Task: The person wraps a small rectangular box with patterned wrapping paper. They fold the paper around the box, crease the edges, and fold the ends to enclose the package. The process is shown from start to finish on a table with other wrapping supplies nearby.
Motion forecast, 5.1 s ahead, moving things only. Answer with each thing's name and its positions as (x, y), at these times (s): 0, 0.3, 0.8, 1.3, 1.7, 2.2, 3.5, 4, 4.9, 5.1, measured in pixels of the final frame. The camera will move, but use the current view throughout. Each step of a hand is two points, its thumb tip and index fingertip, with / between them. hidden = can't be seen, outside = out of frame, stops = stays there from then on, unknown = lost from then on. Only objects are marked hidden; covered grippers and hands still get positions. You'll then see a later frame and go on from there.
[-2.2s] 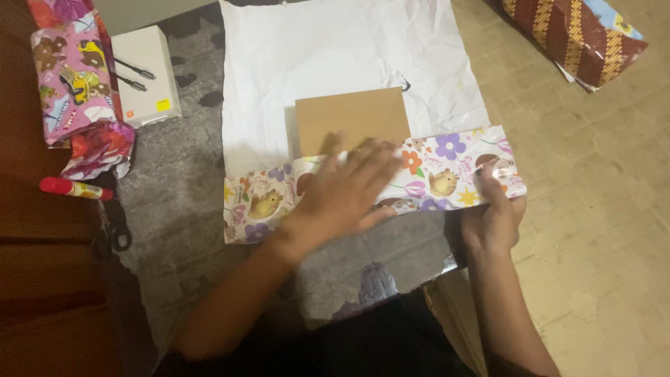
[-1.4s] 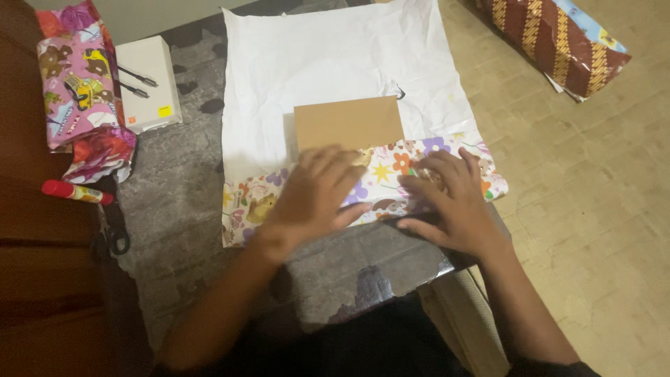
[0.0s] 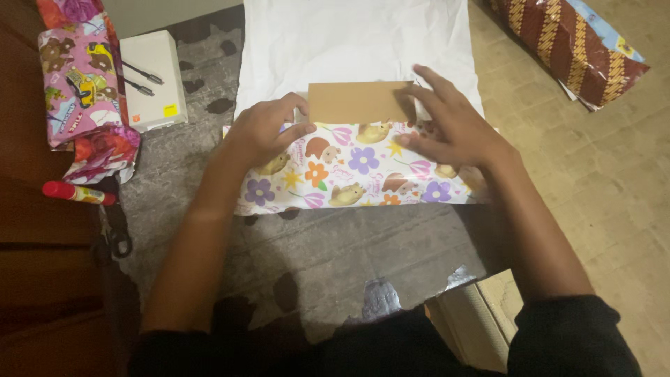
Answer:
floral and animal print wrapping paper: (356, 131) (356, 129) (357, 128) (358, 126) (360, 121) (360, 123) (359, 124) (357, 123) (355, 116) (359, 116)
left hand: (313, 128)/(304, 113) (315, 123)/(303, 120) (333, 152)/(316, 118) (311, 215)/(301, 142) (257, 199)/(283, 157) (273, 213)/(209, 140) (248, 193)/(205, 157) (238, 215)/(209, 173) (347, 184)/(332, 135) (347, 184)/(332, 142)
right hand: (404, 141)/(407, 89) (377, 153)/(373, 81) (376, 149)/(371, 88) (374, 146)/(372, 84) (375, 145)/(371, 83) (374, 145)/(372, 82) (306, 190)/(311, 140) (312, 192)/(316, 137) (370, 149)/(345, 135) (379, 131)/(366, 126)

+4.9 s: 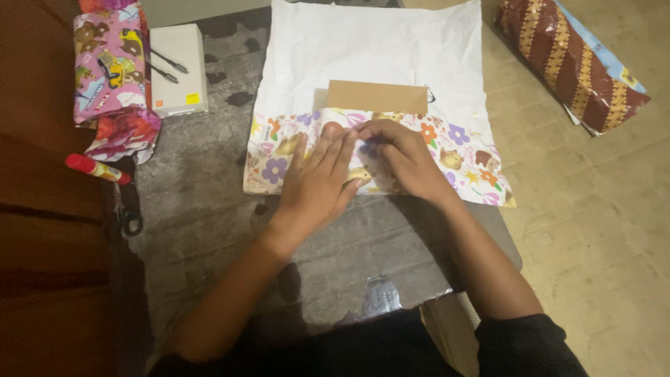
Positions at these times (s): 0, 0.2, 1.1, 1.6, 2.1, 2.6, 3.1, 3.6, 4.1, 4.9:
floral and animal print wrapping paper: (375, 118) (378, 119) (379, 119) (380, 121) (381, 119) (376, 123) (382, 126) (389, 122) stops
left hand: (361, 182)/(352, 135) (361, 182)/(351, 141) (383, 159)/(375, 120) (383, 161)/(375, 120) (384, 161)/(375, 120) (408, 167)/(399, 120) (410, 175)/(407, 129) (428, 175)/(441, 146) (432, 173)/(434, 147) (435, 173)/(435, 145)
right hand: (387, 150)/(364, 135) (396, 134)/(384, 129) (400, 147)/(405, 115) (398, 147)/(406, 116) (388, 146)/(402, 117) (466, 141)/(496, 114) (499, 143)/(493, 143) (535, 158)/(513, 149) (506, 173)/(499, 159) (442, 190)/(470, 166)

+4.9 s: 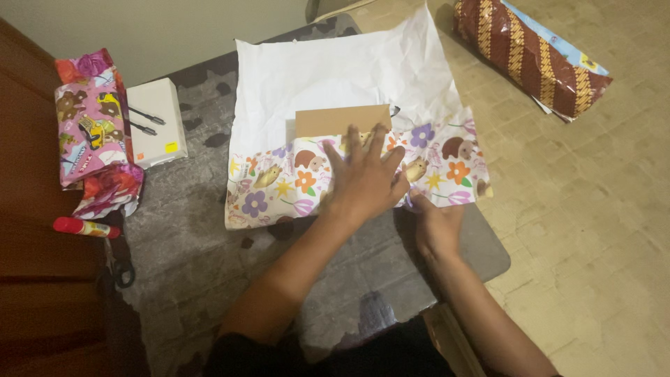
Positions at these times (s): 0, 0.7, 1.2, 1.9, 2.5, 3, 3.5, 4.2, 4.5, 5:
floral and animal print wrapping paper: (349, 136) (322, 142) (312, 137) (310, 138) (308, 138) stops
left hand: (401, 179)/(398, 152) (370, 157)/(371, 124) (366, 144)/(345, 120) (356, 161)/(338, 122) (352, 205)/(352, 157) (358, 209)/(351, 158) (354, 204)/(347, 159) (350, 204)/(341, 165) (349, 206)/(343, 152) (338, 198)/(328, 154)
right hand: (414, 194)/(437, 166) (409, 190)/(399, 164) (371, 213)/(370, 166) (357, 213)/(360, 169) (361, 217)/(363, 165) (384, 218)/(374, 177) (388, 214)/(394, 170) (387, 213)/(390, 180) (356, 211)/(359, 162) (354, 200)/(350, 159)

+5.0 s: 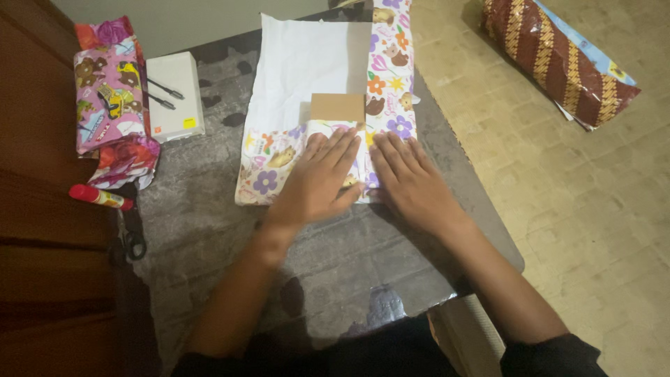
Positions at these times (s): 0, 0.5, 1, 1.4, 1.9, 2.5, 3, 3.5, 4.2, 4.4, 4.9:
floral and animal print wrapping paper: (332, 121) (331, 121) (334, 119) (332, 118) (329, 120) (339, 118) (352, 116) (353, 117) (352, 117) stops
left hand: (361, 184)/(354, 139) (333, 162)/(337, 136) (268, 172)/(236, 159) (256, 166)/(250, 160) (266, 181)/(256, 171) (274, 184)/(283, 177) (324, 183)/(310, 146) (340, 196)/(334, 159) (322, 191)/(327, 153) (319, 179)/(324, 145) (346, 195)/(326, 161)
right hand: (376, 188)/(376, 146) (361, 196)/(353, 145) (360, 193)/(337, 164) (356, 186)/(336, 162) (346, 200)/(332, 163) (327, 213)/(306, 166) (352, 196)/(340, 134) (356, 173)/(329, 150) (354, 177)/(342, 141) (356, 179)/(342, 140) (352, 165)/(346, 142)

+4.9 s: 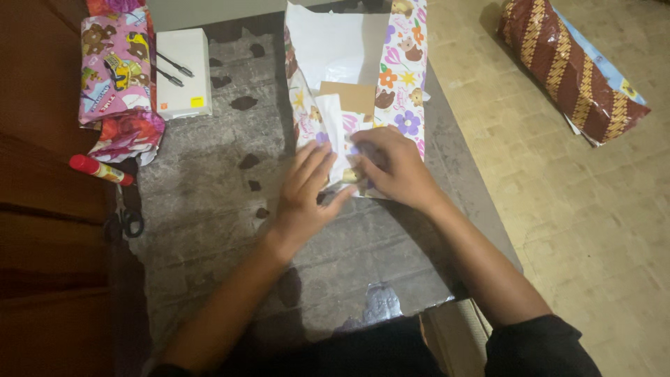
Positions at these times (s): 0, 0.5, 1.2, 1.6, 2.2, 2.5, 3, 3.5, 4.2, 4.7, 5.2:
floral and animal print wrapping paper: (358, 112) (340, 110) (333, 114) (336, 114) (359, 109) (360, 109) (367, 110) (366, 110) (357, 112) stops
left hand: (350, 189)/(333, 153) (259, 151)/(262, 154) (252, 154)/(253, 157) (241, 146)/(242, 160) (308, 161)/(309, 143) (331, 171)/(327, 157) (334, 191)/(340, 185) (323, 173)/(315, 137) (335, 184)/(369, 161) (336, 187)/(366, 166) (336, 183)/(361, 149)
right hand: (359, 159)/(355, 135) (320, 179)/(313, 144) (278, 178)/(273, 151) (283, 174)/(274, 155) (309, 115)/(307, 98) (316, 115)/(319, 94) (332, 121)/(321, 118) (325, 128)/(324, 125) (426, 68)/(398, 66) (396, 122)/(403, 104) (375, 177)/(389, 125)

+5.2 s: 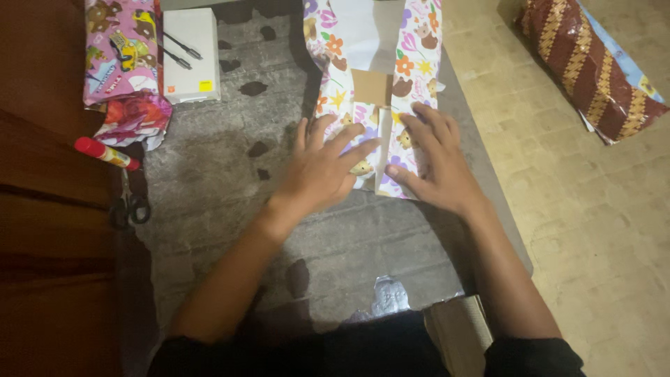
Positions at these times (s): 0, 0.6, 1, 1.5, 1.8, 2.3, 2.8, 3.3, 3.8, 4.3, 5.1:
left hand: (347, 177)/(375, 143) (351, 173)/(374, 137) (373, 164)/(378, 133) (374, 159)/(381, 120) (371, 156)/(381, 125) (386, 160)/(382, 121) (380, 171)/(383, 127) (381, 171)/(382, 129) (382, 172)/(389, 136) (379, 178)/(386, 141) (313, 100)/(313, 84)
right hand: (390, 171)/(405, 118) (389, 170)/(390, 124) (395, 164)/(395, 138) (399, 148)/(411, 125) (399, 142)/(404, 133) (392, 144)/(400, 123) (397, 140)/(411, 107) (413, 103)/(424, 96) (424, 81)/(458, 75) (412, 77)/(425, 76) (404, 85)/(417, 51)

